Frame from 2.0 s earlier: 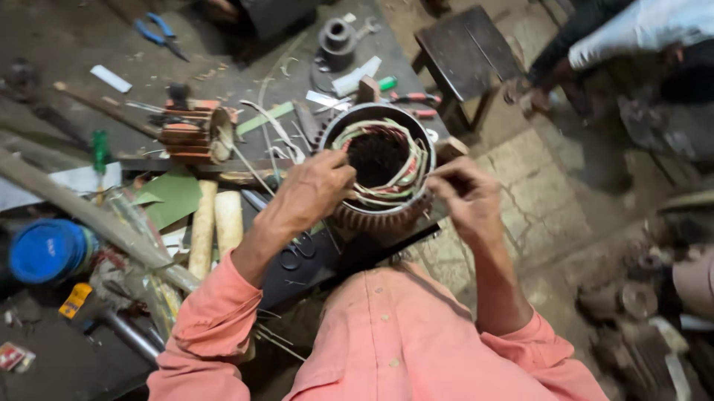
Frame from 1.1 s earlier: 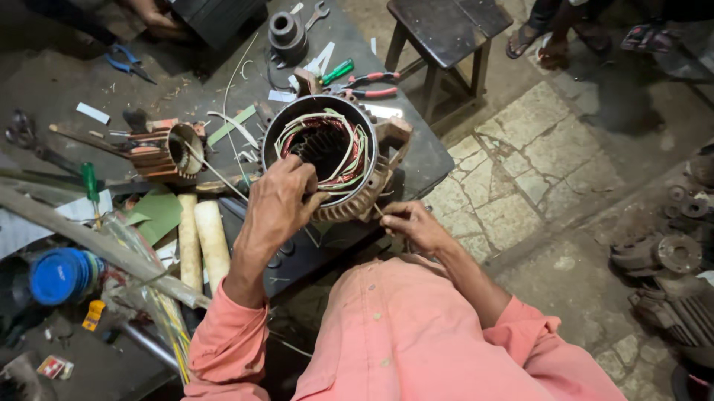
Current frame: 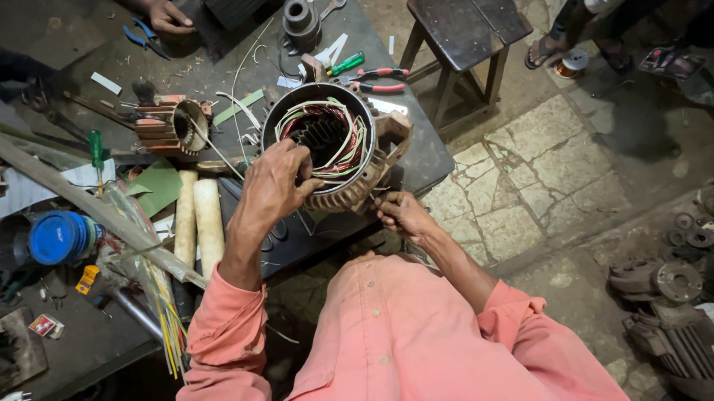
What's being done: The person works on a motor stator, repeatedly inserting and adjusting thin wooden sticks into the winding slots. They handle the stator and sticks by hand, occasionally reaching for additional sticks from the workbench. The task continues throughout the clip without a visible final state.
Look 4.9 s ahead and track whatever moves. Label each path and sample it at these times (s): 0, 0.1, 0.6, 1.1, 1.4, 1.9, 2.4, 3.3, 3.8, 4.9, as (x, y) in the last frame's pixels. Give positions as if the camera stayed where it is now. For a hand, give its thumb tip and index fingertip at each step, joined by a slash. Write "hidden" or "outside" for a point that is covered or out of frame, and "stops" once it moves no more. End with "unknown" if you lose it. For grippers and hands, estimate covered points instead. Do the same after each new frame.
left hand: (319, 183)/(302, 170) (318, 183)/(301, 169) (309, 187)/(291, 170) (314, 181)/(297, 168) (318, 182)/(293, 169) (323, 179)/(299, 163) (324, 178)/(298, 166) (265, 179)/(262, 171) (269, 185)/(266, 179) (275, 170)/(260, 154)
right hand: (376, 200)/(374, 205) (376, 200)/(375, 206) (382, 206)/(378, 209) (377, 207)/(375, 208) (370, 207)/(370, 213) (370, 207)/(368, 210) (387, 219)/(385, 221) (409, 206)/(406, 202) (306, 194)/(305, 184) (302, 195)/(302, 184)

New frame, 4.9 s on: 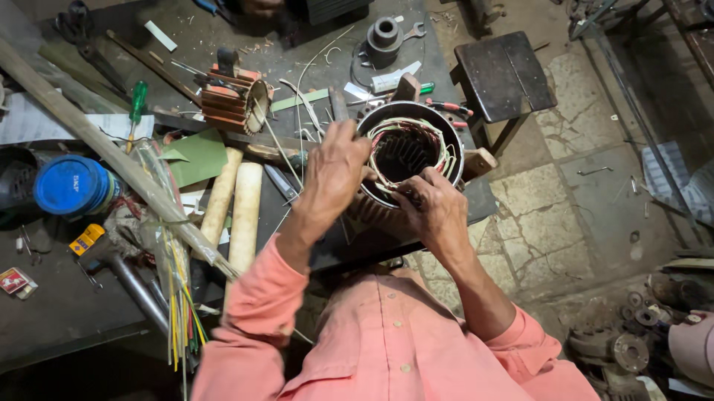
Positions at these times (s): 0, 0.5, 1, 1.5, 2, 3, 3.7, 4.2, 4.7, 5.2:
left hand: (372, 166)/(365, 146) (359, 134)/(360, 140) (367, 183)/(377, 132) (369, 173)/(379, 136) (388, 183)/(389, 166) (382, 185)/(382, 181) (389, 181)/(384, 178) (386, 186)/(395, 163) (364, 169)/(373, 146) (393, 218)/(385, 185)
right hand: (396, 196)/(401, 186) (393, 197)/(402, 191) (394, 201)/(402, 196) (396, 197)/(405, 191) (407, 192)/(413, 183) (404, 220)/(404, 199) (404, 217)/(402, 195) (406, 215)/(405, 194) (424, 218)/(424, 205) (428, 212)/(437, 170)

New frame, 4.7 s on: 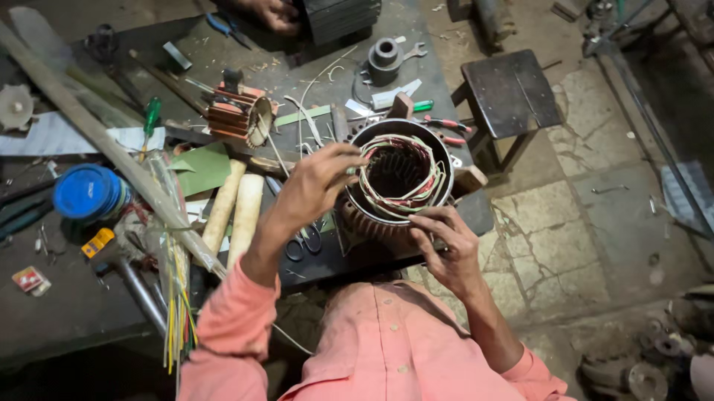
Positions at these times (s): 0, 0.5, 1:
left hand: (357, 180)/(365, 159) (383, 229)/(377, 196) (392, 215)/(385, 186)
right hand: (415, 229)/(415, 216) (417, 224)/(427, 182) (437, 190)/(432, 160)

